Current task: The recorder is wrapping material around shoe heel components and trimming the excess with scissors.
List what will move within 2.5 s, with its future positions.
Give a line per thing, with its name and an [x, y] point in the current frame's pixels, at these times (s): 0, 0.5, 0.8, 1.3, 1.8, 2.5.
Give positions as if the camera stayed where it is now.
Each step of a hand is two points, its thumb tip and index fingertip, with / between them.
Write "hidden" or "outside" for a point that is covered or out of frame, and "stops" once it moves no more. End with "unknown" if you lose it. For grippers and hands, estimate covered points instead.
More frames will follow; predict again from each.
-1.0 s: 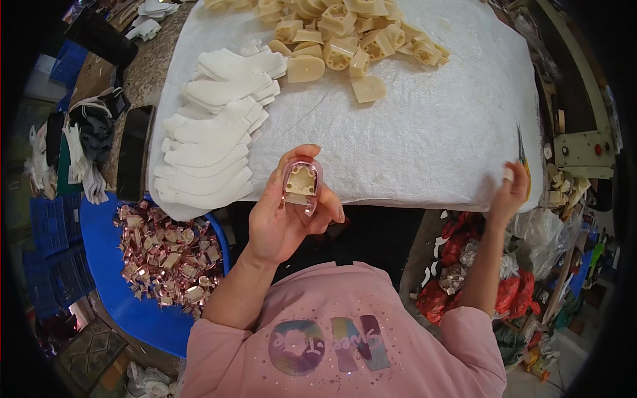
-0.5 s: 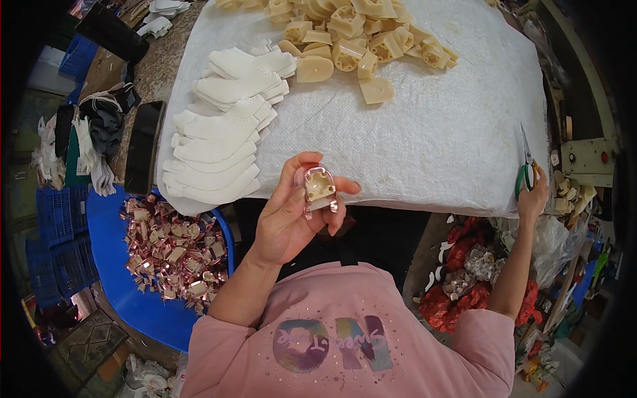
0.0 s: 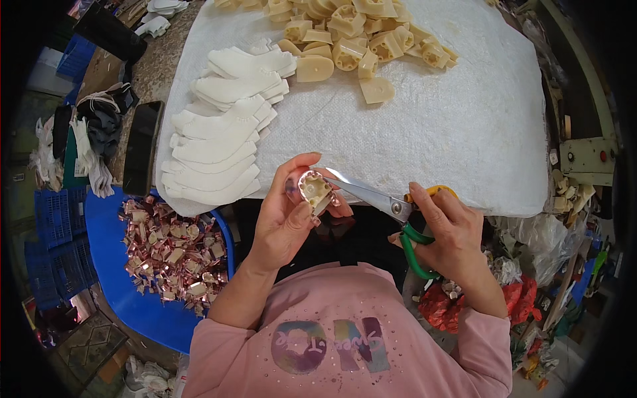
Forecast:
shoe heel wrapped in metallic pink material: [311, 190] [314, 194] [315, 195] [319, 199] [317, 218] [270, 227]
scissors with green and yellow handles: [398, 209] [393, 209] [393, 207] [394, 208] [394, 221] [396, 257]
left hand: [304, 208]/[314, 153] [323, 216]/[316, 163] [314, 212]/[322, 159] [308, 208]/[325, 163] [297, 213]/[340, 187] [247, 212]/[294, 199]
right hand: [400, 238]/[410, 186] [399, 234]/[404, 187] [396, 228]/[402, 188] [397, 220]/[405, 188] [407, 223]/[405, 200] [414, 259]/[405, 230]

